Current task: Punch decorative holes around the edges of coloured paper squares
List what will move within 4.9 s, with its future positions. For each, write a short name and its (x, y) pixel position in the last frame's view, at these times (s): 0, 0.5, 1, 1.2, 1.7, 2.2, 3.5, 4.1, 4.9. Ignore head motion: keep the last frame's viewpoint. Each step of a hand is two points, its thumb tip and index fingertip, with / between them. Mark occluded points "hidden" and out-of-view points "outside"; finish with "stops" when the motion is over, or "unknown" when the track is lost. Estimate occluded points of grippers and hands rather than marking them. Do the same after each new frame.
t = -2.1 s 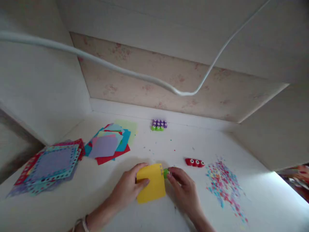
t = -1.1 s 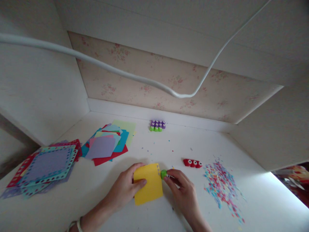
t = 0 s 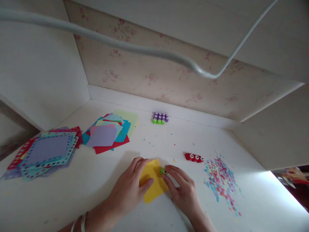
yellow paper square: (153, 180) (152, 177) (152, 178) (152, 178) (152, 178) (152, 178) (151, 180) (145, 180) (150, 175)
green craft punch: (163, 171) (162, 170) (162, 169) (162, 170) (163, 170) (179, 171) hidden (201, 154) (201, 154)
green craft punch: (163, 122) (163, 122) (163, 122) (163, 122) (163, 122) (163, 122) (163, 122) (165, 125) (167, 167)
left hand: (149, 177)/(151, 161) (152, 192)/(156, 182) (153, 191)/(157, 181) (152, 191)/(157, 182) (154, 194)/(158, 183) (150, 189)/(155, 185) (145, 177)/(146, 169) (135, 172)/(140, 170) (144, 170)/(144, 162)
right hand: (166, 177)/(163, 171) (169, 178)/(162, 172) (166, 180)/(160, 173) (166, 174)/(160, 169) (165, 177)/(162, 173) (183, 173)/(181, 170) (193, 140)/(190, 138) (165, 126)/(162, 123) (169, 170)/(168, 166)

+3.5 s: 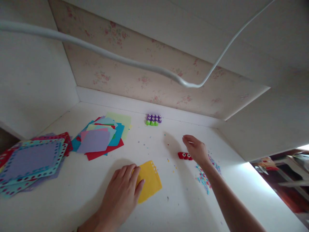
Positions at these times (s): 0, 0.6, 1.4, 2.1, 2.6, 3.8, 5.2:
yellow paper square: (147, 182) (141, 182) (146, 177) (146, 177) (145, 177) (144, 174) (147, 181)
green craft punch: (156, 124) (158, 126) (161, 168) (161, 169) (160, 170) (156, 172) (155, 171)
left hand: (141, 180)/(141, 172) (131, 176)/(135, 173) (139, 172)/(140, 165) (140, 173)/(139, 165) (140, 173)/(139, 165) (144, 189)/(148, 182) (149, 199)/(153, 186)
right hand: (185, 140)/(182, 138) (159, 128)/(155, 125) (164, 171)/(162, 166) (162, 173)/(162, 168) (161, 174)/(161, 169) (162, 179)/(157, 175) (162, 177)/(156, 173)

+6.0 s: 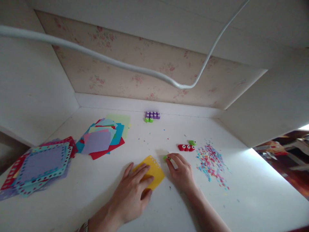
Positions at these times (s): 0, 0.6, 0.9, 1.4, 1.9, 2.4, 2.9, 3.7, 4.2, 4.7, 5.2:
green craft punch: (166, 158) (174, 150) (190, 138) (188, 141) stops
green craft punch: (151, 121) (151, 121) (151, 121) (151, 121) (151, 121) (151, 121) (151, 121) (162, 152) (160, 164) (159, 165) (157, 168)
left hand: (149, 188)/(155, 179) (145, 178)/(150, 172) (144, 178)/(150, 174) (143, 177)/(149, 173) (143, 177)/(149, 175) (143, 177)/(149, 175) (144, 171)/(144, 159) (142, 168)/(142, 159) stops
right hand: (169, 159)/(166, 157) (178, 151)/(177, 148) (194, 137)/(191, 136) (191, 140)/(188, 139) (192, 154)/(189, 156) (189, 152)/(186, 154) (154, 123)/(150, 117) (165, 150)/(163, 152) (163, 164)/(162, 162) (162, 166)/(160, 164) (159, 170)/(157, 168)

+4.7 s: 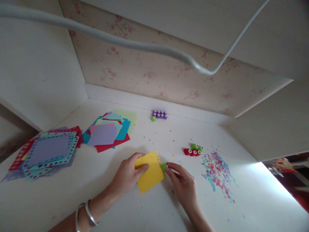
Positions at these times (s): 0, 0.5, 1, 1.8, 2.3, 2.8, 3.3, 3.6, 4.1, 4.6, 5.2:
green craft punch: (164, 167) (161, 169) (159, 168) (158, 166) (157, 166) (158, 169) (179, 166) (192, 153) (192, 146) stops
green craft punch: (154, 119) (154, 119) (154, 119) (154, 119) (154, 119) (154, 119) (154, 119) (154, 119) (154, 119) (154, 119) (156, 126)
left hand: (148, 164)/(146, 157) (148, 166)/(147, 158) (151, 179)/(153, 168) (152, 183)/(154, 172) (152, 182)/(155, 172) (152, 184)/(155, 174) (150, 183)/(156, 174) (149, 179)/(155, 172) (148, 181)/(155, 172) (147, 178)/(149, 163) (145, 180)/(147, 164)
right hand: (168, 169)/(166, 166) (164, 172)/(162, 170) (166, 176)/(161, 171) (165, 177)/(159, 172) (164, 176)/(159, 172) (162, 172)/(159, 171) (182, 170)/(179, 164) (197, 157)/(194, 151) (194, 144)/(190, 142) (167, 128)/(163, 123) (157, 125)/(154, 124)

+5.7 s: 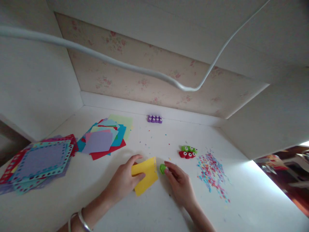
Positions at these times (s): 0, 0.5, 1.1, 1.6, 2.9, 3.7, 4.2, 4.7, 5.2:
green craft punch: (163, 168) (161, 169) (160, 171) (161, 170) (160, 171) (156, 174) stops
left hand: (142, 173)/(143, 158) (143, 171)/(141, 156) (143, 172)/(141, 156) (143, 173)/(140, 156) (143, 171)/(141, 157) (146, 183)/(148, 171) (147, 187)/(149, 175) stops
right hand: (166, 169)/(164, 164) (164, 172)/(162, 167) (162, 174)/(161, 170) (162, 174)/(161, 170) (162, 175)/(161, 171) (162, 181)/(156, 176) (162, 181)/(155, 176) (162, 181)/(154, 175) (160, 177)/(154, 174)

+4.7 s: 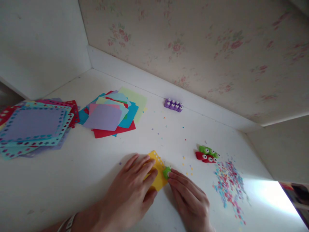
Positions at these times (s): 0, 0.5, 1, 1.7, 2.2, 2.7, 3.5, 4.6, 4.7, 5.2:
green craft punch: (167, 172) (168, 173) (186, 188) (246, 169) (211, 152) (209, 152) stops
purple craft punch: (180, 109) (180, 109) (180, 109) (180, 109) (180, 109) (180, 109) (179, 122) (173, 171) (173, 171) (167, 176)
left hand: (156, 187)/(160, 174) (156, 188)/(161, 175) (152, 188)/(159, 179) (152, 180)/(159, 175) (150, 179)/(157, 174) (148, 174)/(149, 157) (143, 171)/(153, 156) (152, 167)/(148, 145) stops
right hand: (175, 186)/(168, 180) (173, 182)/(167, 176) (181, 180)/(179, 175) (230, 160)/(229, 153) (207, 149)/(200, 144) (193, 126)/(190, 120) (180, 122)/(178, 121) (179, 177)/(176, 172) (179, 178)/(176, 172) (171, 182)/(167, 178)

